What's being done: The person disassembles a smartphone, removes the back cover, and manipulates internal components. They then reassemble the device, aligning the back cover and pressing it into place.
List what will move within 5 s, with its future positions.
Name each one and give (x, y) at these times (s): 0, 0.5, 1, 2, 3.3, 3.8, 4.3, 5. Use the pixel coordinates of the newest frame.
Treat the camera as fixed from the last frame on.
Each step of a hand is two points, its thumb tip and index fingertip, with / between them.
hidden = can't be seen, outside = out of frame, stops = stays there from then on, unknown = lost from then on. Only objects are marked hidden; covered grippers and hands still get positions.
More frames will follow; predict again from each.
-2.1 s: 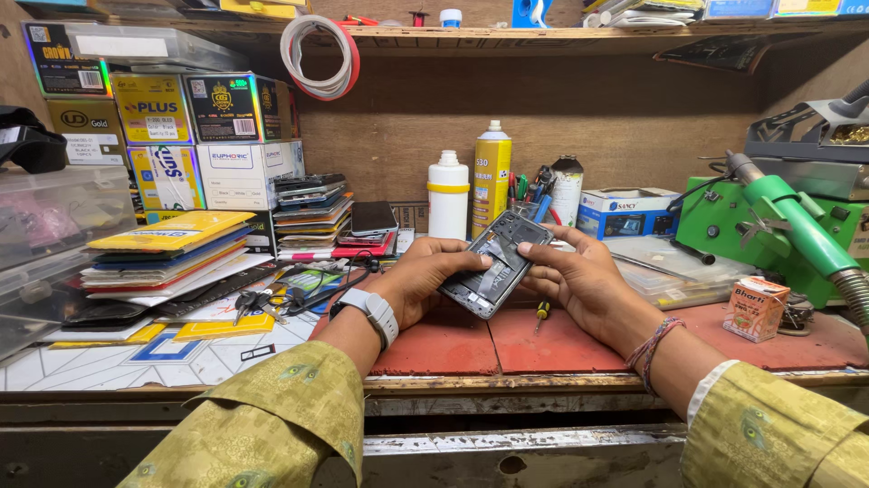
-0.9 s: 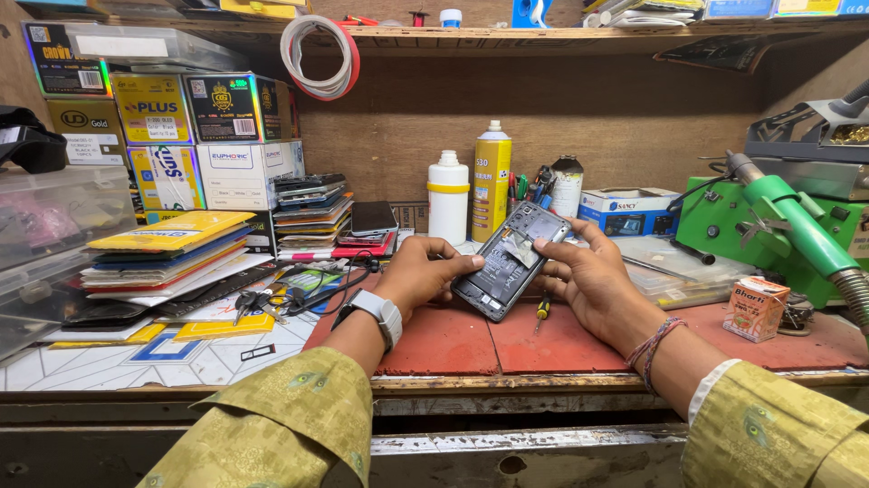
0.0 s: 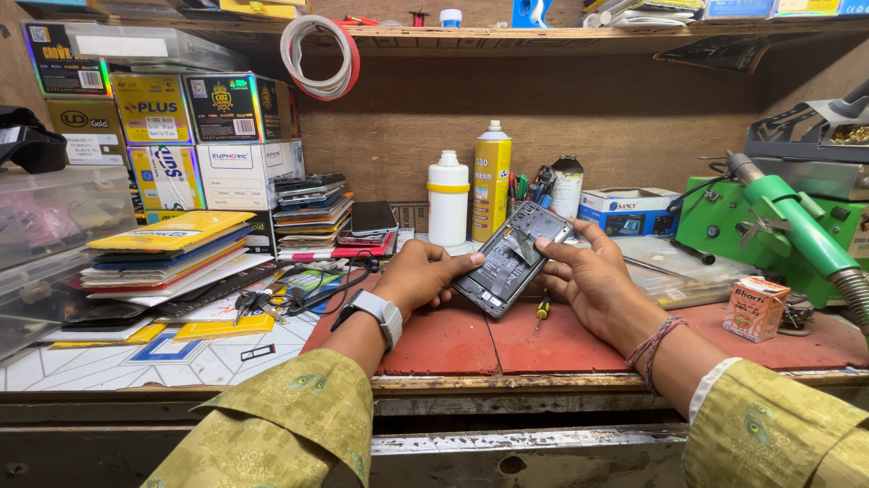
left hand: (482, 260)/(456, 283) (480, 259)/(458, 282) (477, 263)/(454, 284) (478, 266)/(459, 286) (467, 252)/(484, 256) (477, 251)/(489, 261) (478, 251)/(488, 266) (468, 256)/(485, 253)
right hand: (543, 243)/(554, 222) (541, 245)/(553, 223) (539, 247)/(555, 228) (542, 245)/(554, 228) (514, 233)/(529, 218) (517, 235)/(526, 223) (517, 238)/(542, 221) (515, 229)/(533, 215)

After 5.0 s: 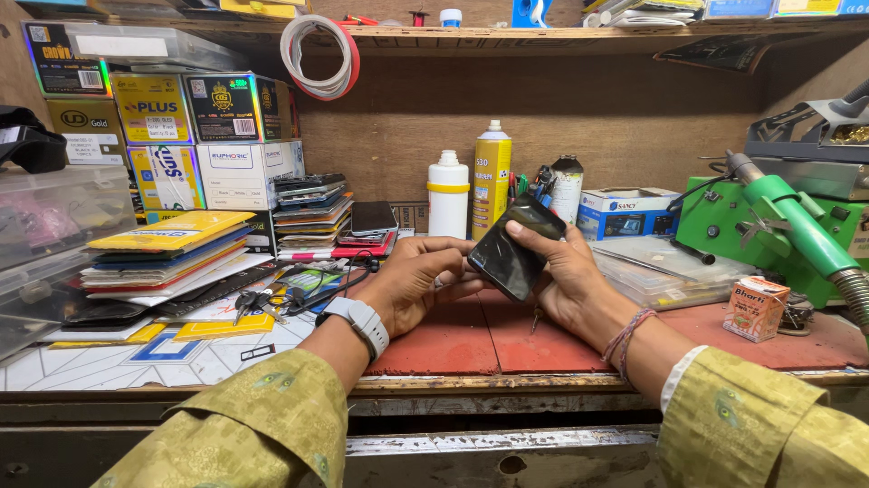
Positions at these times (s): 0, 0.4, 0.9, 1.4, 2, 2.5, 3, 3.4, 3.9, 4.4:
left hand: (468, 255)/(485, 252) (472, 256)/(486, 256) (470, 257)/(484, 257) (469, 251)/(483, 253) (465, 261)/(477, 261) (473, 264)/(485, 267) (483, 275)/(498, 276) (487, 284)/(501, 277) (495, 270)/(500, 269) (492, 266)/(497, 260)
right hand: (515, 228)/(533, 214) (518, 232)/(549, 214) (518, 232)/(551, 213) (516, 228)/(533, 215) (541, 219)/(556, 196) (543, 203)/(544, 192) (534, 205)/(535, 198) (530, 209)/(534, 200) (530, 208)/(532, 196) (522, 230)/(535, 186)

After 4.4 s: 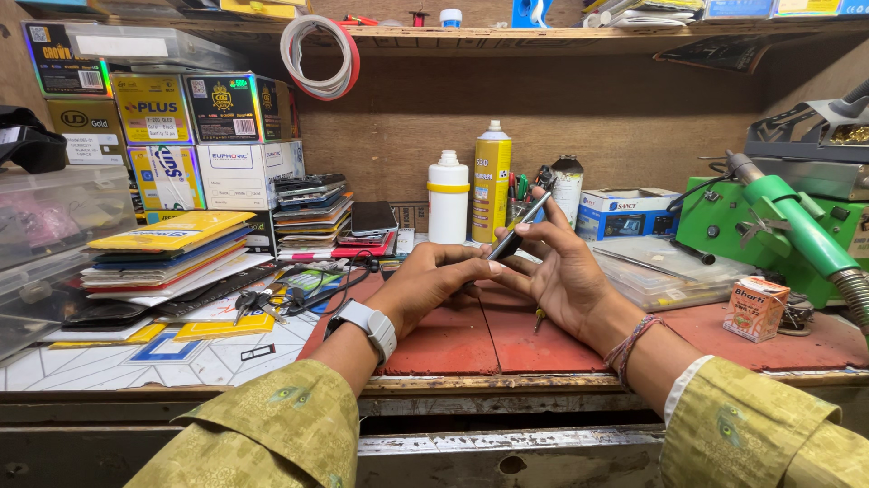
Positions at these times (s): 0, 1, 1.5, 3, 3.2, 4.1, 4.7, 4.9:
black smartphone: (513, 235) (488, 272) (485, 283) (494, 256) (494, 256) (502, 277) (505, 255) (510, 258)
left hand: (493, 267)/(498, 261) (486, 306)/(466, 286) (489, 316)/(465, 290) (469, 256)/(467, 257) (463, 248)/(465, 248) (449, 247)/(453, 238) (467, 271)/(465, 268) (471, 274)/(472, 274)
right hand: (523, 231)/(536, 187) (503, 269)/(506, 253) (498, 279)/(504, 266) (509, 239)/(503, 218) (501, 250)/(501, 217) (503, 259)/(492, 271) (526, 235)/(527, 233) (518, 253)/(525, 233)

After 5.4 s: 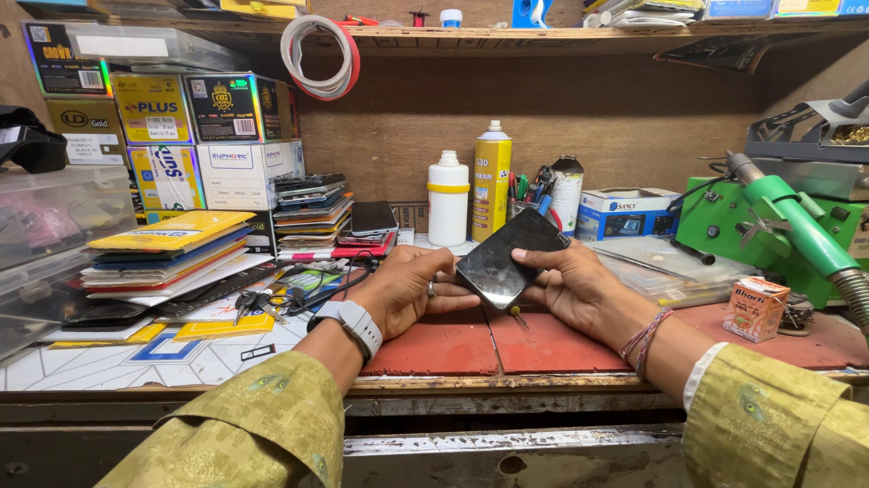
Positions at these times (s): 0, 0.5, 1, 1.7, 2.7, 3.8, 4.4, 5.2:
black smartphone: (512, 259) (508, 258) (508, 259) (501, 254) (498, 260) (491, 266) (488, 256) (484, 259)
left hand: (456, 263)/(458, 269) (456, 258)/(470, 263) (452, 250)/(455, 264) (459, 251)/(460, 261) (433, 244)/(440, 250) (438, 251)/(443, 253) (445, 246)/(450, 255) (448, 253)/(453, 262)
right hand: (519, 253)/(520, 235) (515, 247)/(512, 244) (517, 250)/(513, 236) (511, 244)/(512, 242) (515, 258)/(516, 241) (488, 303)/(512, 263) (482, 284)/(504, 263) (478, 296)/(509, 260)

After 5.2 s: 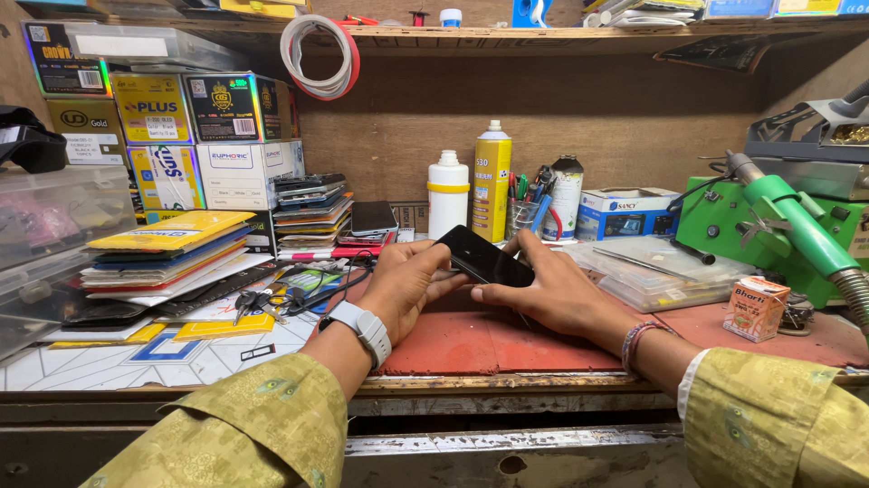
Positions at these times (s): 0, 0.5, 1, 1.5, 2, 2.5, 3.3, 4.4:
black smartphone: (485, 259) (486, 258) (489, 256) (490, 254) (494, 255) (495, 257) (490, 256) (436, 271)
left hand: (449, 253)/(454, 262) (448, 251)/(457, 256) (449, 255)/(451, 260) (451, 247)/(451, 257) (437, 237)/(448, 246) (442, 241)/(456, 245) (439, 236)/(446, 242) (412, 250)/(395, 235)
right hand: (479, 296)/(510, 260) (482, 300)/(508, 250) (485, 301)/(499, 244) (486, 297)/(501, 243) (491, 301)/(501, 232) (497, 307)/(500, 234) (480, 303)/(491, 235) (522, 306)/(516, 301)

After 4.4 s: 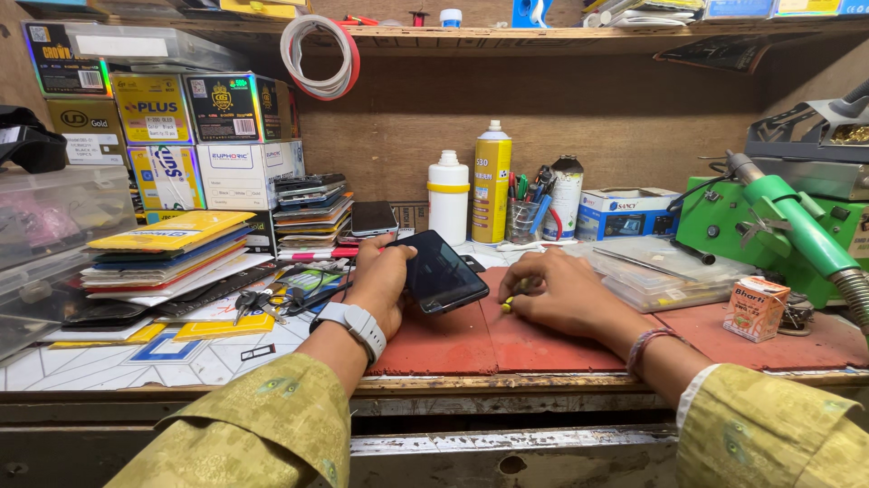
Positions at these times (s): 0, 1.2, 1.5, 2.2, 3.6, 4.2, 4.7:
black smartphone: (436, 271) (451, 291) stops
yellow and black screwdriver: (513, 298) (591, 296) stops
small white and red packet: hidden hidden (516, 263) (543, 268) stops
flat clear plastic case: (661, 272) (661, 272) (661, 272) (661, 272) (649, 283) (689, 238) (687, 257)
left hand: (411, 250)/(395, 235) (431, 262)/(413, 237) stops
right hand: (522, 306)/(516, 301) (552, 259)/(549, 253) (524, 287)/(512, 281) (598, 245)/(589, 233) (614, 280)/(593, 250) (598, 239)/(583, 237) (597, 248)/(575, 251)

